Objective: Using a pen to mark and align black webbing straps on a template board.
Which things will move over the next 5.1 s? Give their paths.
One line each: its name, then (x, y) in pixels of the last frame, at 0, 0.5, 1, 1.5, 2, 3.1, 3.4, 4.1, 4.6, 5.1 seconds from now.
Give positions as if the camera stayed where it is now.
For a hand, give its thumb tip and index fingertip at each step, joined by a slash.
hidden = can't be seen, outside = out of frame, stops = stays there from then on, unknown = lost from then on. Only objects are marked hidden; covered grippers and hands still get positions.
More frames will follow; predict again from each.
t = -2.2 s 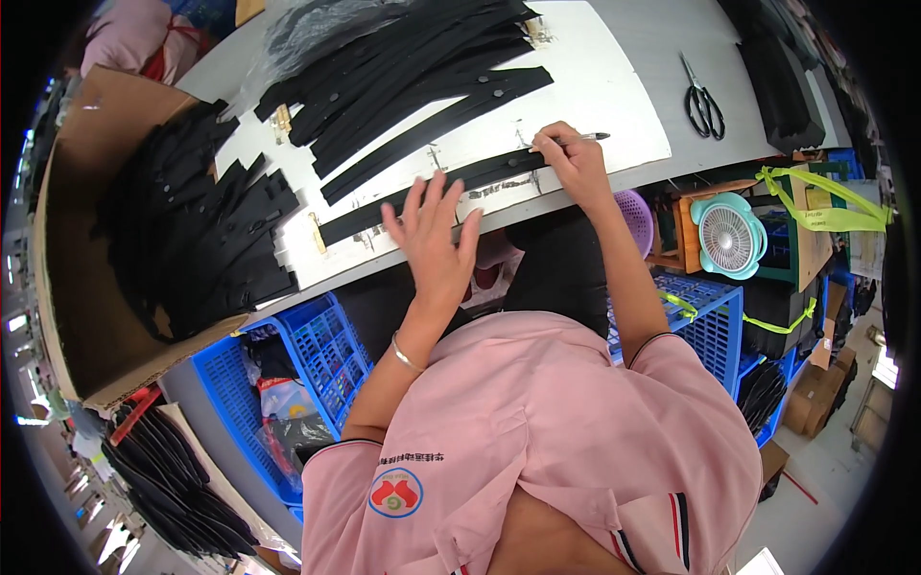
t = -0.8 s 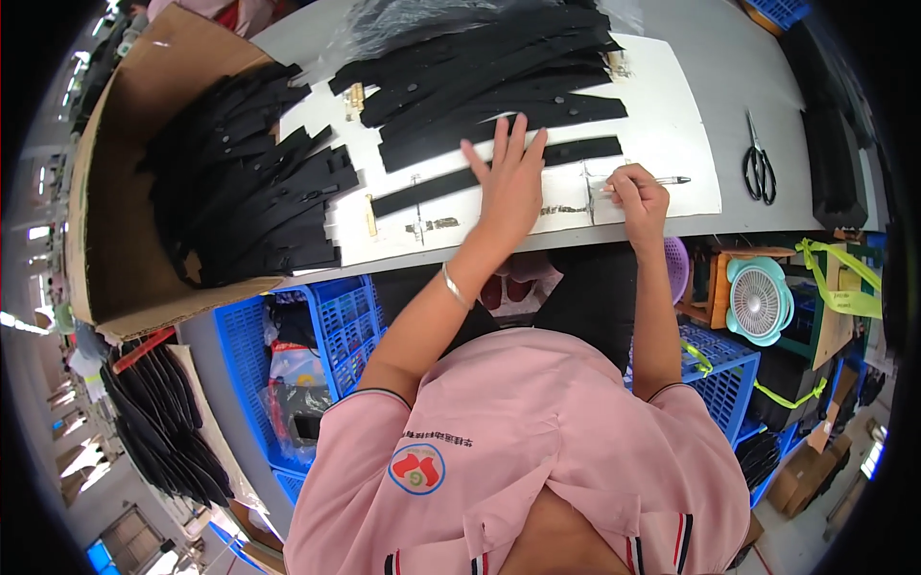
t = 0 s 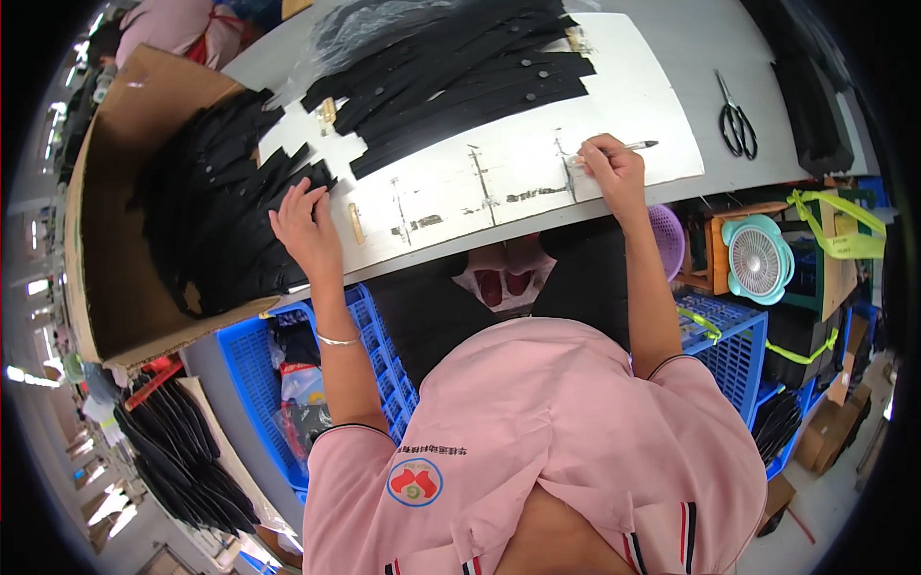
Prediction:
pen: (620, 149) (570, 228) (611, 216) (613, 209) (446, 171) (430, 192) (512, 157) (515, 158) (502, 166) (604, 142)
black webbing strap: hidden (438, 204) (481, 188) (474, 185) (473, 186) (472, 187) (474, 187) (474, 187) (478, 185) (480, 183)
left hand: (322, 196)/(320, 188) (534, 172)/(532, 160) (438, 217)/(425, 192) (415, 236)/(395, 209) (421, 234)/(398, 211) (419, 233)/(398, 211) (417, 235)/(397, 212) (479, 213)/(474, 192) (476, 212)/(473, 192) (508, 200)/(504, 182)
right hand: (583, 146)/(578, 150) (548, 198)/(546, 173) (596, 192)/(601, 163) (600, 178)/(601, 155) (411, 187)/(413, 184) (410, 210)/(414, 202) (473, 168)/(470, 171) (487, 161)/(489, 161) (485, 177)/(488, 179) (573, 141)/(567, 145)

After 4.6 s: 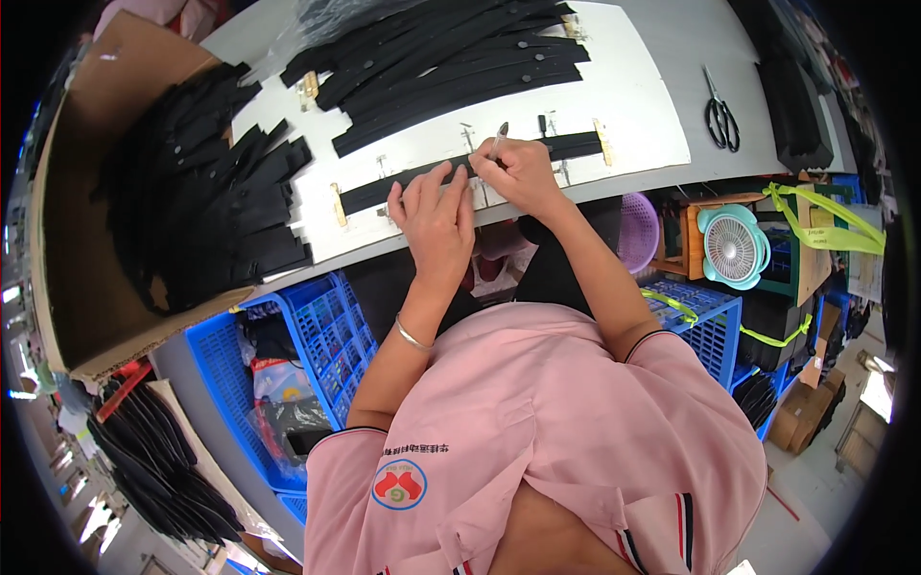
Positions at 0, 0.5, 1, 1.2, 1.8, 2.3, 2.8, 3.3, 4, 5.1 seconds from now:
pen: (495, 147) (597, 128) (579, 131) (579, 135) (593, 138) (614, 134) (610, 131) (616, 134) (614, 198) (426, 160)
black webbing strap: (471, 165) (469, 164) (464, 168) (464, 170) (467, 168) (455, 94) stops
black webbing strap: hidden hidden hidden hidden hidden hidden (223, 248) (323, 215) (467, 168) (469, 166)
left hand: (466, 193)/(463, 173) (500, 181)/(497, 163) (545, 157)/(544, 147) (545, 158)/(543, 149) (541, 169)/(547, 144) (512, 104)/(507, 77) (276, 229)/(260, 204) (425, 163)/(426, 149) (477, 202)/(467, 166) (413, 214)/(381, 189)
right hand: (477, 158)/(479, 160) (566, 125)/(558, 129) (553, 128)/(551, 132) (556, 129)/(554, 136) (564, 141)/(562, 148) (581, 128)/(572, 132) (579, 126)/(572, 128) (580, 128)/(572, 125) (592, 170)/(594, 144) (395, 171)/(398, 168)

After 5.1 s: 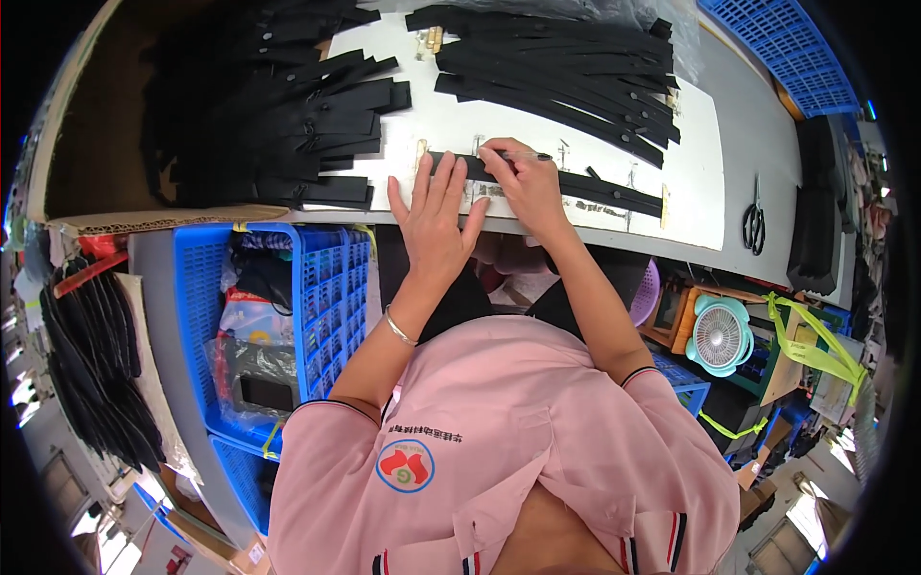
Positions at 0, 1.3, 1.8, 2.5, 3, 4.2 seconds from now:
pen: (515, 157) (600, 174) (587, 176) (597, 186) (658, 195) (654, 200)
left hand: (481, 201)/(462, 165) (475, 203)/(457, 165) (546, 214)/(547, 181) (541, 214)/(543, 183) (575, 214)/(580, 189) (606, 209)/(612, 186)
right hand: (485, 154)/(484, 152) (572, 163)/(569, 169) (564, 165)/(563, 168) (565, 184)/(561, 190) (636, 183)/(629, 183) (627, 196)/(621, 200)

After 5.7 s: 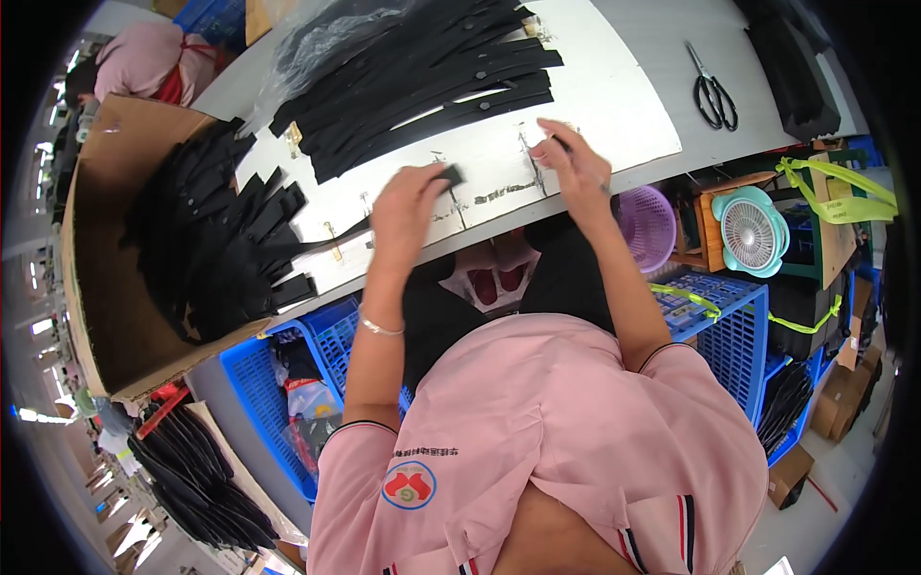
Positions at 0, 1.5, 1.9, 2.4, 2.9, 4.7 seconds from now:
pen: (570, 154) (453, 184) (407, 191) (407, 192) (413, 194) (576, 126)
black webbing strap: (343, 237) (446, 192) stops
left hand: (438, 184)/(436, 170) (406, 246)/(379, 225) unknown
right hand: (541, 149)/(536, 129) (411, 197)/(408, 191) (379, 206)/(386, 200) (384, 214)/(391, 209) (386, 219)/(397, 222) (536, 132)/(533, 137)

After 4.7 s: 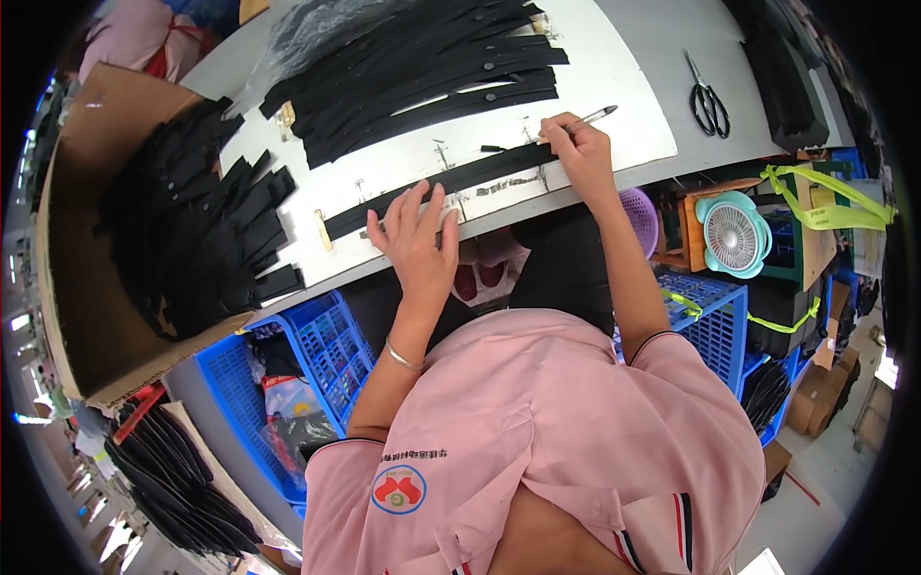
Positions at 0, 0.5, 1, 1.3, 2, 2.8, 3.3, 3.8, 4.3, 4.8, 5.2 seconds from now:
pen: (580, 124) (559, 130) (562, 133) (552, 133) (590, 118) (588, 125) (562, 209) (597, 197) (552, 162) (399, 168) (397, 173)
black webbing strap: (449, 180) (444, 182) (445, 180) (443, 179) (424, 113) (431, 116) stops
black webbing strap: hidden hidden hidden hidden hidden (262, 251) (419, 183) (446, 172) stops
left hand: (453, 216)/(441, 193) (525, 163)/(522, 152) (523, 161)/(519, 152) (521, 160)/(517, 151) (479, 122)/(466, 95) (335, 178)/(338, 168) (477, 160)/(477, 146) (408, 223)/(383, 197) (406, 234)/(372, 207) (409, 232)/(364, 209) (409, 231)/(362, 210)
right hand: (540, 127)/(535, 132) (529, 130)/(529, 134) (531, 135)/(531, 142) (527, 143)/(528, 147) (554, 119)/(548, 125) (550, 117)/(544, 113) (542, 174)/(544, 149) (582, 165)/(576, 144) (506, 158)/(501, 146) (371, 188)/(379, 184) (373, 190)/(382, 187)

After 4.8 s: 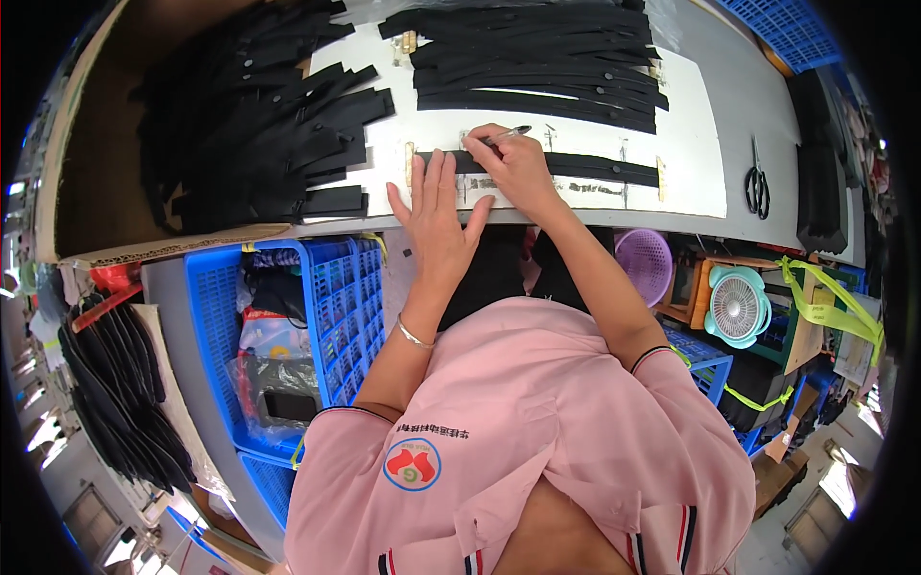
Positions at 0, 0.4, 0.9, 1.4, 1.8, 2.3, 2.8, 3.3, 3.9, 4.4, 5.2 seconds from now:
pen: (499, 137) (495, 141) (494, 147) (583, 143) (573, 141) (571, 148) (617, 153) (649, 161) (645, 167) (658, 172) (671, 170)
black webbing strap: (541, 162) (541, 162) (541, 163) (538, 163) (539, 163) (535, 160) (540, 161) (536, 163) (536, 160) (535, 162) (540, 117)
left hand: (487, 199)/(452, 161) (486, 199)/(450, 161) (484, 200)/(450, 160) (482, 200)/(445, 160) (511, 191)/(492, 152) (534, 173)/(535, 164) (529, 174)/(530, 165) (606, 177)/(607, 165) (607, 175)/(607, 165) (598, 188)/(604, 164) (400, 167)/(397, 135)
right hand: (468, 144)/(472, 144) (467, 147)/(472, 148) (468, 163)/(471, 169) (555, 140)/(554, 142) (549, 141)/(551, 143) (547, 152)/(547, 154) (582, 155)/(575, 157) (624, 151)/(619, 154) (622, 160)/(618, 164) (630, 164)/(625, 169) (638, 158)/(635, 159)

